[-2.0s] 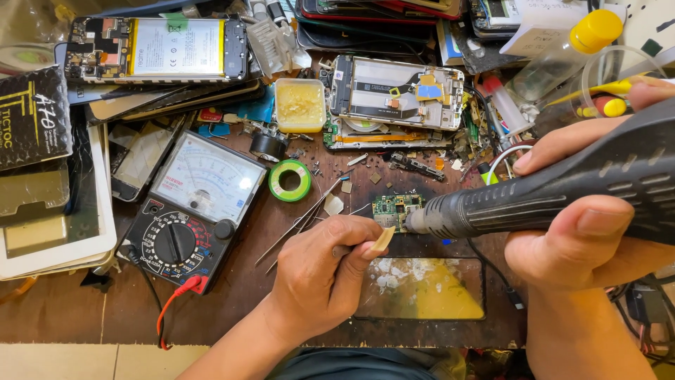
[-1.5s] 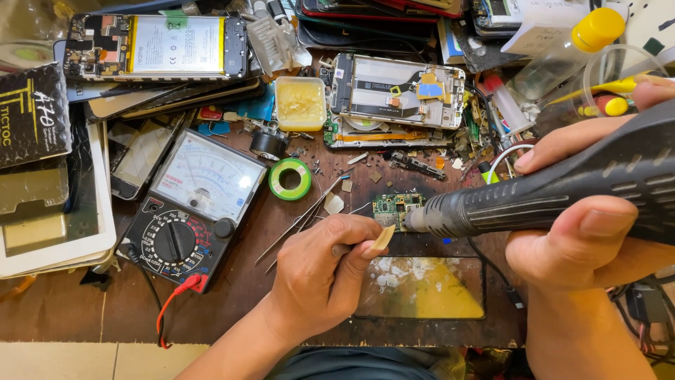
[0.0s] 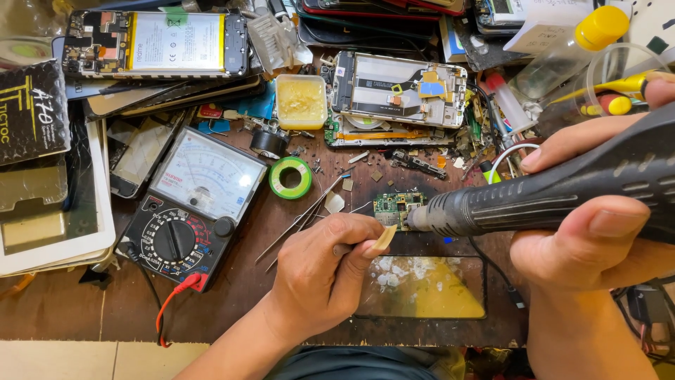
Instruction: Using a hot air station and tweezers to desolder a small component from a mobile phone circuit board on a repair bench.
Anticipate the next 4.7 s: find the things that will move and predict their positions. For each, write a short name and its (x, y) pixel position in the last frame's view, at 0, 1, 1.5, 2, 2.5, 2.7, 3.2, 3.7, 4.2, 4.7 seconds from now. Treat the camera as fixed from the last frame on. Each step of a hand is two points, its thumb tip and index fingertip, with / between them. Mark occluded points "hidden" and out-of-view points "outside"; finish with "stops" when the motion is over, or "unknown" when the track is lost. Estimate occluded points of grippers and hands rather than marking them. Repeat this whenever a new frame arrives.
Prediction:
thin metal scalpel: (344, 248) (343, 243) (341, 246) (344, 243) (346, 239) (346, 238) (336, 240) (334, 246) (331, 246) (323, 247)
left hand: (371, 243)/(375, 240) (370, 237)/(379, 232) (369, 241)/(376, 234) (373, 236)/(378, 232) (374, 233)/(384, 221) (374, 235)/(384, 222) (363, 235)/(372, 230) (359, 242)/(365, 244) (355, 239)/(361, 243) (345, 240)/(361, 239)
right hand: (615, 198)/(551, 178) (610, 198)/(543, 169) (625, 194)/(581, 159) (625, 187)/(573, 178) (635, 194)/(593, 152) (631, 197)/(579, 156) (617, 199)/(558, 165) (616, 200)/(558, 168) (603, 188)/(553, 185) (623, 190)/(575, 163)

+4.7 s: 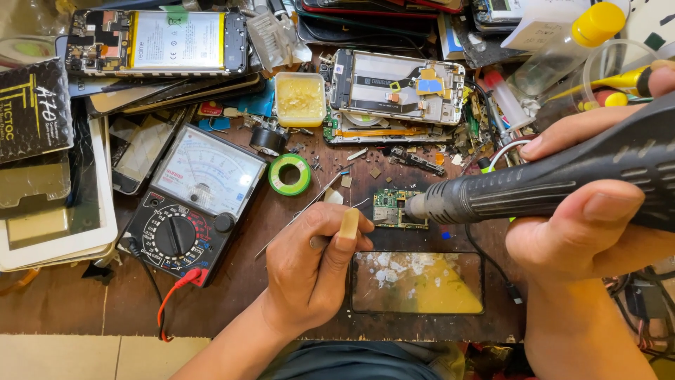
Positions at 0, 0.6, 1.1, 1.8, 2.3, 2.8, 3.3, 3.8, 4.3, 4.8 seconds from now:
black hot air gun: (557, 177) (576, 175) (583, 175) (554, 181) (550, 179) (541, 183) (535, 189) stops
thin metal scalpel: (320, 242) (324, 237) (337, 241) hidden hidden hidden hidden hidden hidden hidden
left hand: (341, 234)/(357, 234) (349, 230)/(365, 228) (366, 235)/(368, 231) (321, 226)/(353, 225) (342, 219)/(369, 219) (347, 226)/(368, 225) (343, 225)/(363, 223) (345, 227)/(362, 224) (352, 231)/(373, 223) (358, 234)/(377, 228)
right hand: (610, 182)/(567, 158) (618, 185)/(663, 129) (635, 181)/(572, 174) (634, 184)/(586, 163) (617, 186)/(583, 175) (619, 189)/(585, 175) (624, 193)/(580, 183) (621, 201)/(584, 185) (617, 191)/(572, 176) (611, 199)/(576, 177)

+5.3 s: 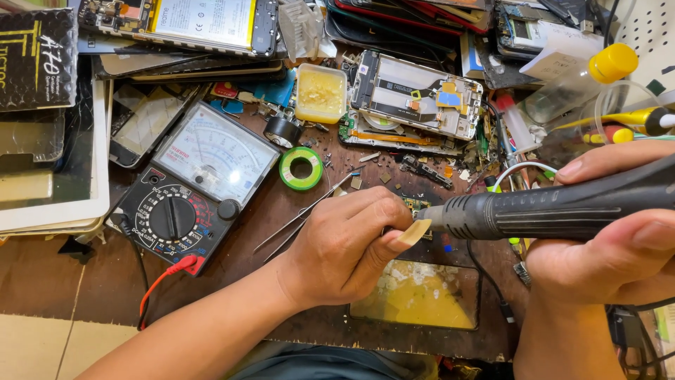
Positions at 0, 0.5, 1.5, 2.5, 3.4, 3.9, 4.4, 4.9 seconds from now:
thin metal scalpel: hidden hidden hidden (388, 219) (368, 209) (365, 211) (362, 213) (378, 210)
left hand: (397, 238)/(402, 235) (398, 230)/(401, 228) (396, 224)/(400, 226) (371, 206)/(384, 219) (348, 187)/(362, 201) (403, 212)/(390, 215) (384, 210)/(388, 191) (368, 195)/(373, 187)
right hand: (661, 217)/(600, 199) (668, 215)/(598, 197) (670, 216)/(601, 203) (672, 211)/(607, 204) (666, 210)/(604, 190) (668, 210)/(604, 201) (662, 208)/(605, 195) (662, 202)/(596, 200)

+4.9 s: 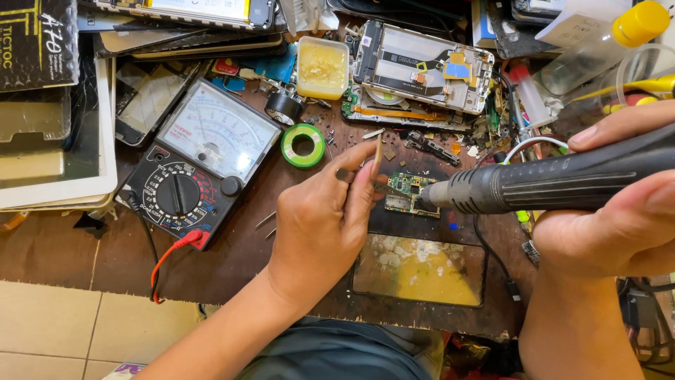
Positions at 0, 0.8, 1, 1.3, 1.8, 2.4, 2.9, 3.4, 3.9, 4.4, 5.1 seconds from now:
black hot air gun: (572, 180) (572, 180) (574, 180) (577, 179) (584, 176) (602, 174) (613, 173) (618, 173) (613, 172) (604, 173) (592, 173)
thin metal scalpel: (378, 186) (370, 182) (351, 180) (355, 186) (342, 184) (339, 206) (345, 214) (337, 218) (347, 214) (381, 188) (383, 166)
left hand: (367, 171)/(373, 163) (360, 168)/(360, 180) (374, 178)/(376, 181) (380, 181)/(381, 185) (369, 178)/(371, 183) (329, 193)/(324, 194) (318, 206)/(316, 204) (340, 220)/(320, 211) (336, 216)/(326, 212) (342, 173)/(367, 170) (357, 149)/(361, 171)
right hand: outside/(607, 173) outside/(610, 166) outside/(616, 171) (674, 175)/(620, 166) outside/(628, 166) outside outside/(648, 144) outside/(672, 131) outside/(645, 142) outside/(665, 126) outside/(631, 164)

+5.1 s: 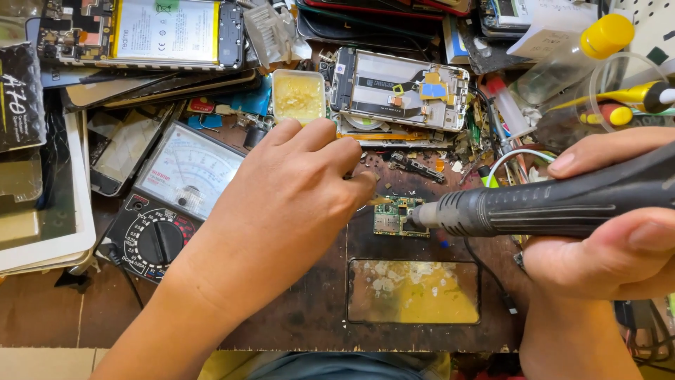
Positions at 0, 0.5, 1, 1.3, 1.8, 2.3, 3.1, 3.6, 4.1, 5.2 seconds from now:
black hot air gun: (565, 205) (552, 206) (552, 208) (553, 211) (544, 211) (535, 212) (538, 211) (540, 213) (549, 216) (550, 220)
thin metal scalpel: (361, 199) (362, 183) hidden hidden hidden hidden hidden hidden hidden hidden
left hand: (335, 183)/(341, 206) (361, 187)/(354, 198) (326, 204)/(334, 220) (328, 208)/(334, 225) (342, 201)/(335, 226) (348, 201)/(335, 228) (352, 193)/(333, 230) (353, 196)/(337, 231) (369, 214)/(360, 246) (375, 221)/(367, 246)
right hand: (657, 217)/(604, 192) (656, 229)/(593, 206) (655, 210)/(589, 197) (655, 214)/(591, 190) (640, 227)/(586, 198) (628, 239)/(583, 210) (634, 235)/(591, 211) (635, 238)/(590, 210) (653, 236)/(601, 208) (648, 234)/(597, 213)

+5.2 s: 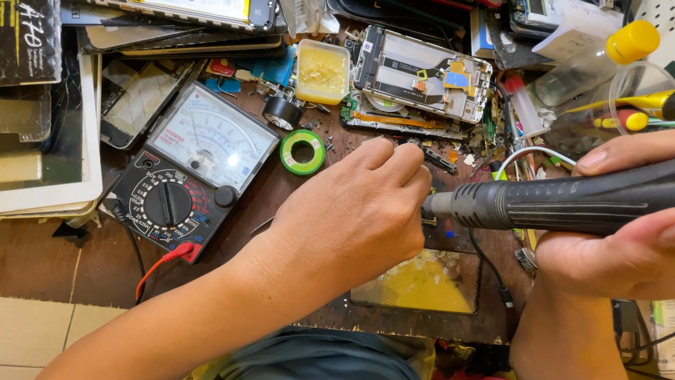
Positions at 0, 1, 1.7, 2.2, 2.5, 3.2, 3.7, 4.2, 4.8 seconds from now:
left hand: (392, 199)/(381, 224) (382, 185)/(360, 215) (369, 186)/(349, 202) (384, 213)/(372, 232) (375, 194)/(360, 216) (373, 185)/(347, 208) (366, 185)/(347, 205) (377, 183)/(358, 211) (388, 145)/(370, 171)
right hand: outside/(620, 201) (674, 216)/(615, 199) (674, 216)/(619, 196) (673, 220)/(615, 196) (670, 216)/(610, 193) (670, 213)/(609, 194) outside/(606, 194) outside/(615, 195) outside/(640, 188)

